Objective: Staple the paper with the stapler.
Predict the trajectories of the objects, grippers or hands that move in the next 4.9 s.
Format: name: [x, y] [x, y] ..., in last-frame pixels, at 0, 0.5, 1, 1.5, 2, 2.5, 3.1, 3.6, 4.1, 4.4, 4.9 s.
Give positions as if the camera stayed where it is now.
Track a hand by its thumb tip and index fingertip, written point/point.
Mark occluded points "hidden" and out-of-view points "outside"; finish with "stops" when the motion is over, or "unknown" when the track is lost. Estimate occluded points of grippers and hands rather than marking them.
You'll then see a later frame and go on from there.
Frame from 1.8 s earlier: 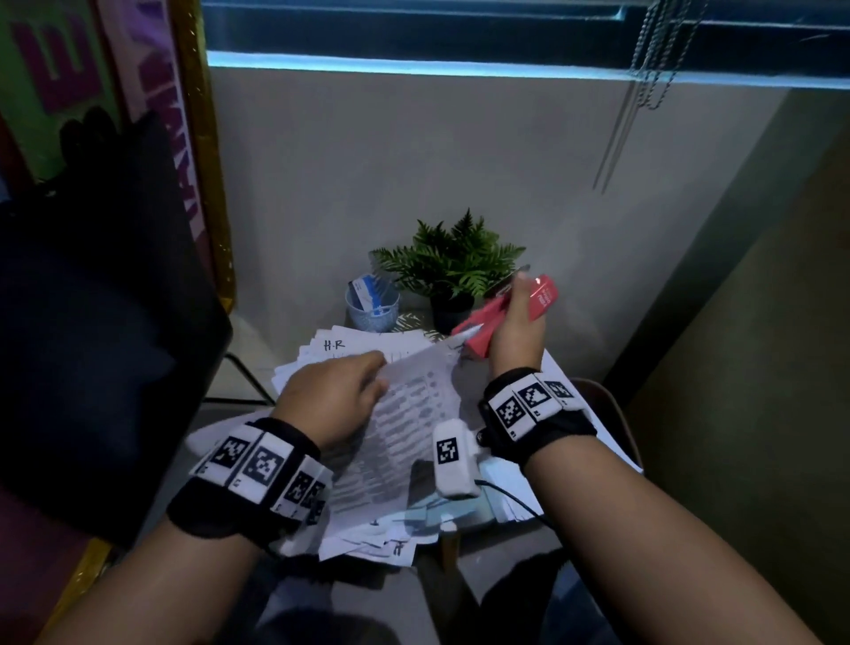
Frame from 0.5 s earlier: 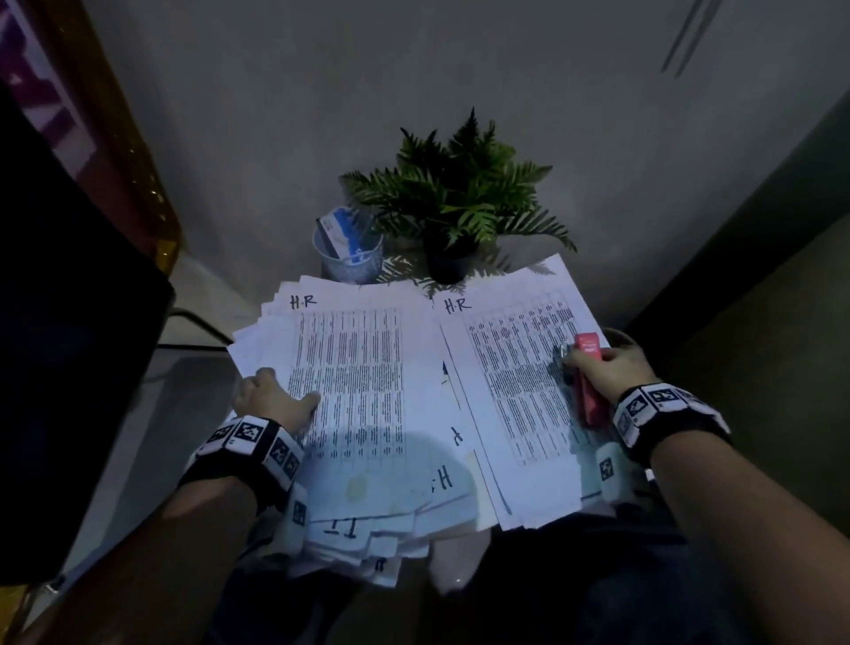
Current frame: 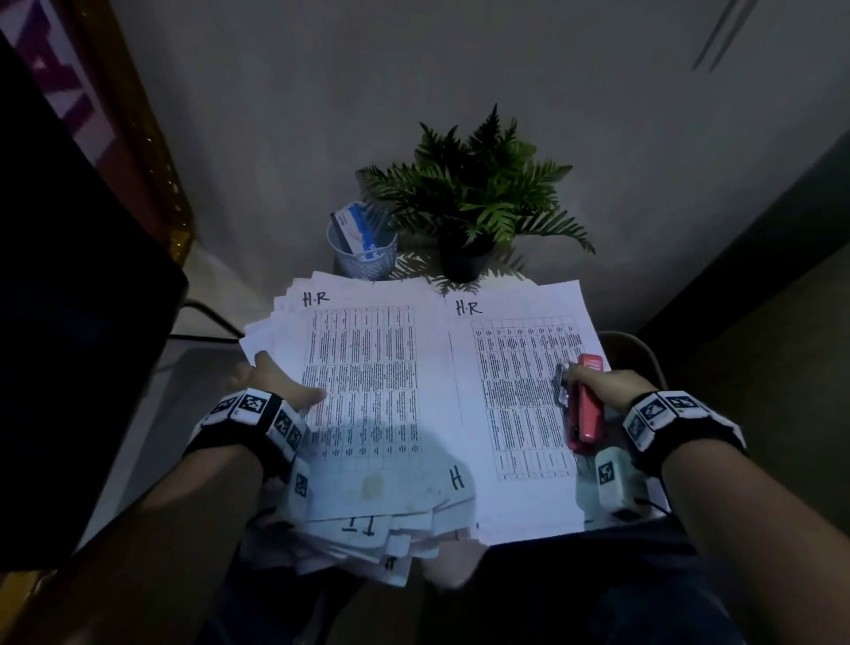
red stapler: [586, 402] [549, 385] [487, 412] [542, 431] [481, 399] [455, 378] [454, 372] [458, 380] [434, 395] [424, 391] [424, 388]
printed paper packet marked H.R and I.T: [368, 392] [345, 380] [320, 346] [435, 457] [459, 479] [463, 484] [462, 476] [464, 480] [456, 494] stops
left hand: [319, 394]/[263, 366] [254, 346]/[258, 351] [146, 350]/[161, 358] [322, 388]/[286, 369] [362, 405]/[372, 352] [416, 408]/[422, 366] [415, 408]/[427, 366] [409, 415]/[424, 372] [366, 432]/[393, 392] stops
right hand: [567, 380]/[580, 395] [522, 351]/[534, 381] [456, 384]/[458, 394] [501, 416]/[508, 431] [451, 380]/[478, 374] [451, 381]/[462, 365] [442, 370]/[461, 358] [445, 372]/[463, 361] [424, 401]/[438, 379] [413, 397]/[430, 380] [411, 391]/[430, 377]

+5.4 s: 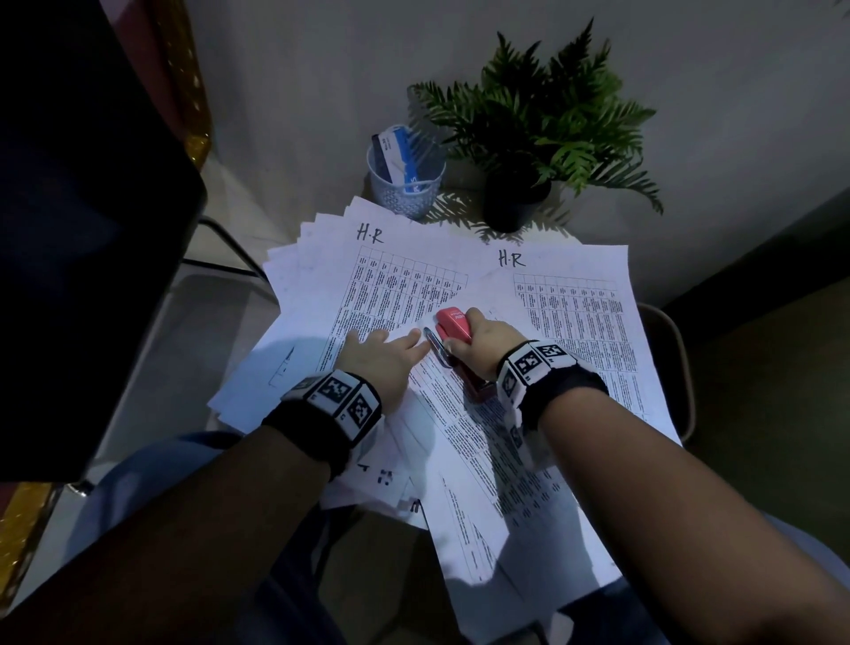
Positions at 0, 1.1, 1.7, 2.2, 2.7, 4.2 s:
red stapler: [461, 346] hidden [595, 360] stops
printed paper packet marked H.R and I.T: [485, 452] [479, 433] [461, 466] [475, 458] [482, 433] [468, 453]
left hand: [394, 380]/[429, 335] [414, 344]/[427, 328] [419, 358]/[446, 348] [458, 309]/[450, 301] [407, 296]/[408, 310] [430, 319]/[434, 312]
right hand: [447, 339]/[466, 325] [500, 326]/[502, 336] [468, 342]/[469, 362] [493, 313]/[486, 322] [722, 295]/[702, 304] [489, 342]/[491, 356]

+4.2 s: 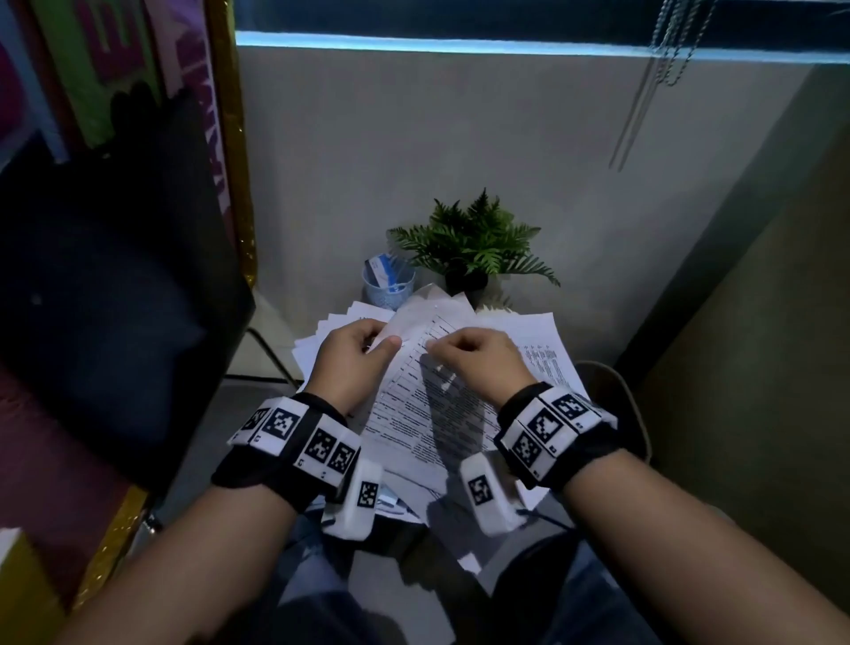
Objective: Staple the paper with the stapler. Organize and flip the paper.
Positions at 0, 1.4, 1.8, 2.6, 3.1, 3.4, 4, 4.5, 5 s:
printed paper packet marked H.R and I.T: [428, 412] [451, 427] [449, 417] [434, 322] [421, 338] [428, 315] [432, 328] [420, 324] [414, 355]
left hand: [397, 335]/[400, 333] [394, 330]/[394, 337] [391, 326]/[391, 333] [367, 281]/[334, 249] [377, 326]/[339, 304] [364, 303]/[346, 292] [382, 290]/[396, 243] [316, 324]/[296, 302] [320, 357]/[303, 344]
right hand: [428, 341]/[433, 352] [601, 318]/[601, 327] [652, 298]/[650, 304] [502, 258]/[510, 249] [487, 290]/[493, 286] [502, 274]/[505, 268] [489, 281]/[482, 271] [508, 313]/[519, 301] [497, 344]/[509, 337]

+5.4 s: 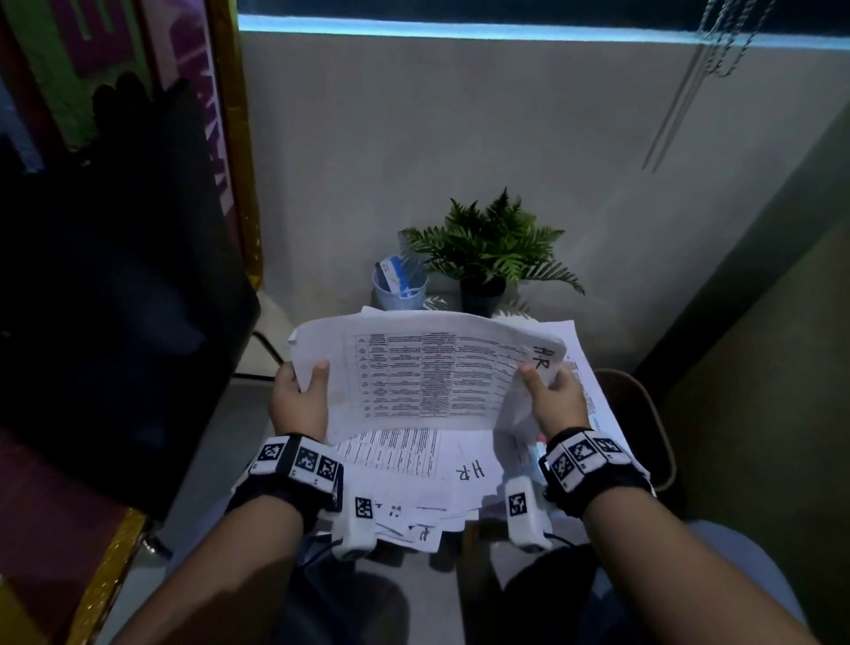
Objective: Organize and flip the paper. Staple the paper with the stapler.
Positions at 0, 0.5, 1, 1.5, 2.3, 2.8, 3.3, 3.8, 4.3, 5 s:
red stapler: hidden hidden hidden hidden [540, 399] [561, 358] [564, 325] [576, 330] [567, 322] [597, 357]
printed paper packet marked H.R and I.T: [428, 376] [429, 380] [427, 403] [428, 405] [446, 412] [445, 410] [443, 406] [440, 409] [449, 414] [432, 363]
left hand: [319, 363]/[315, 365] [321, 363]/[316, 350] [318, 360]/[313, 358] [328, 367]/[317, 365] [451, 336]/[466, 324] [448, 338]/[461, 325] [452, 342]/[469, 323] [448, 339]/[463, 318] [462, 346]/[481, 321] [376, 304]/[373, 297]
right hand: [524, 361]/[528, 364] [522, 355]/[530, 351] [531, 373]/[523, 365] [527, 372]/[519, 371] [531, 367]/[537, 353] [554, 346]/[569, 343] [559, 295]/[574, 301] [590, 290]/[600, 303] [589, 277]/[558, 296] [610, 304]/[582, 324]

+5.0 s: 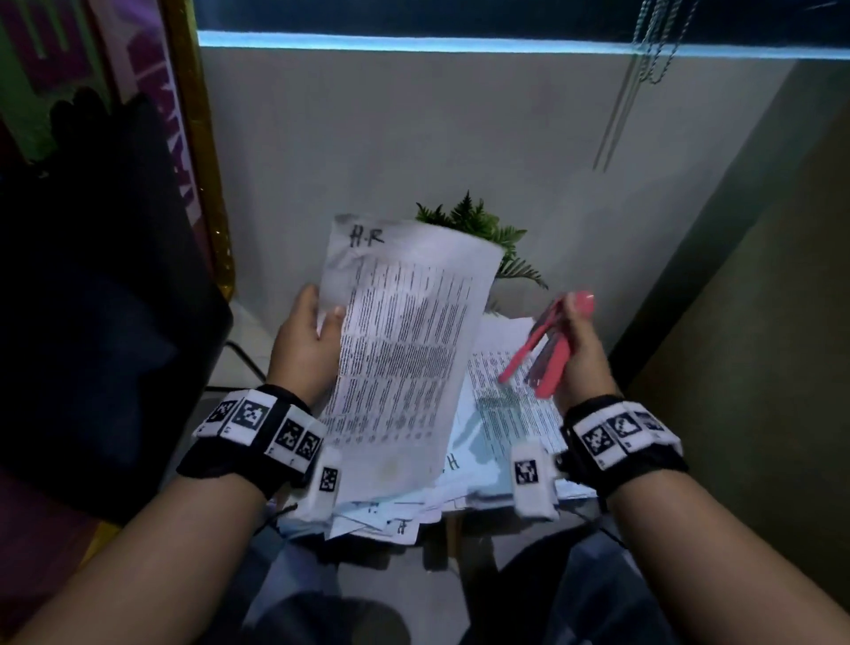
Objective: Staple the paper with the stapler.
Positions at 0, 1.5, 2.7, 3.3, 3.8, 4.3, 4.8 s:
red stapler: [551, 343] [533, 386] [518, 342] [435, 400] [425, 399] [410, 395] [410, 395]
printed paper packet marked H.R and I.T: [396, 356] [494, 369] stops
printed paper packet marked H.R: [452, 459] [373, 408] [441, 444] [429, 496] stops
left hand: [340, 303]/[338, 297] [323, 385]/[313, 380] [383, 406]/[377, 390] [383, 424]/[389, 394] [393, 427]/[392, 391] stops
right hand: [559, 292]/[537, 313] [510, 355]/[527, 366] [497, 297]/[505, 331] [419, 403]/[438, 388] [416, 399]/[431, 389] [402, 396]/[414, 381] [402, 393]/[414, 382]

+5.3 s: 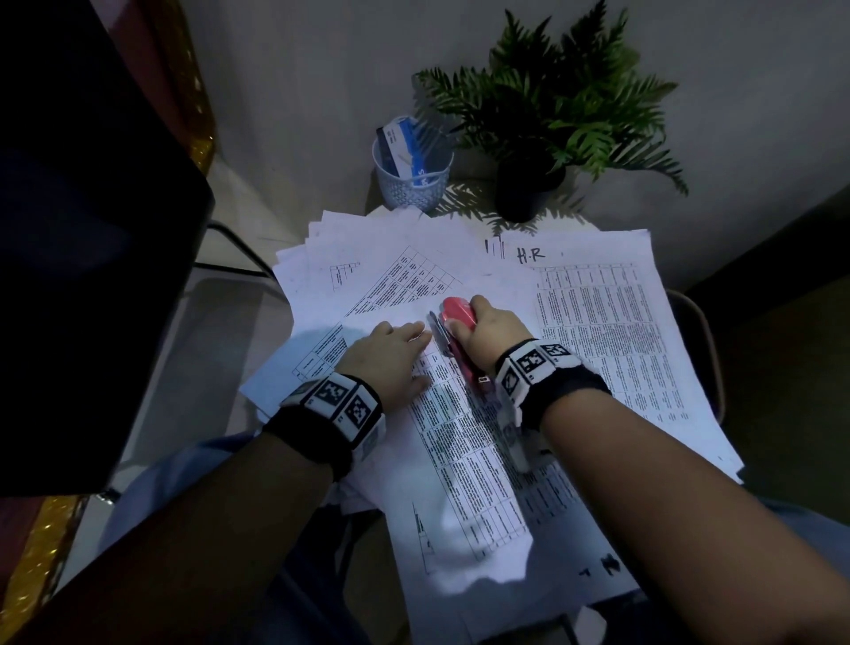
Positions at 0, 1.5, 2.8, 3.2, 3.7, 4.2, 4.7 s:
red stapler: [464, 332] [502, 317] [514, 324] [598, 325] [640, 347] [640, 347] hidden
printed paper packet marked H.R: [465, 446] [479, 435] [483, 436] [485, 428] [467, 406] [483, 439] [511, 428]
left hand: [434, 374]/[433, 323] [467, 361]/[474, 313] [466, 360]/[475, 314] [440, 338]/[425, 297] [451, 340]/[473, 305] [503, 333]/[495, 331] [478, 297]/[483, 312]
right hand: [452, 320]/[468, 312] [492, 315]/[507, 305] [497, 315]/[512, 309] [575, 329]/[612, 312] [489, 302]/[491, 316] [511, 319]/[505, 328] [642, 272]/[635, 283]

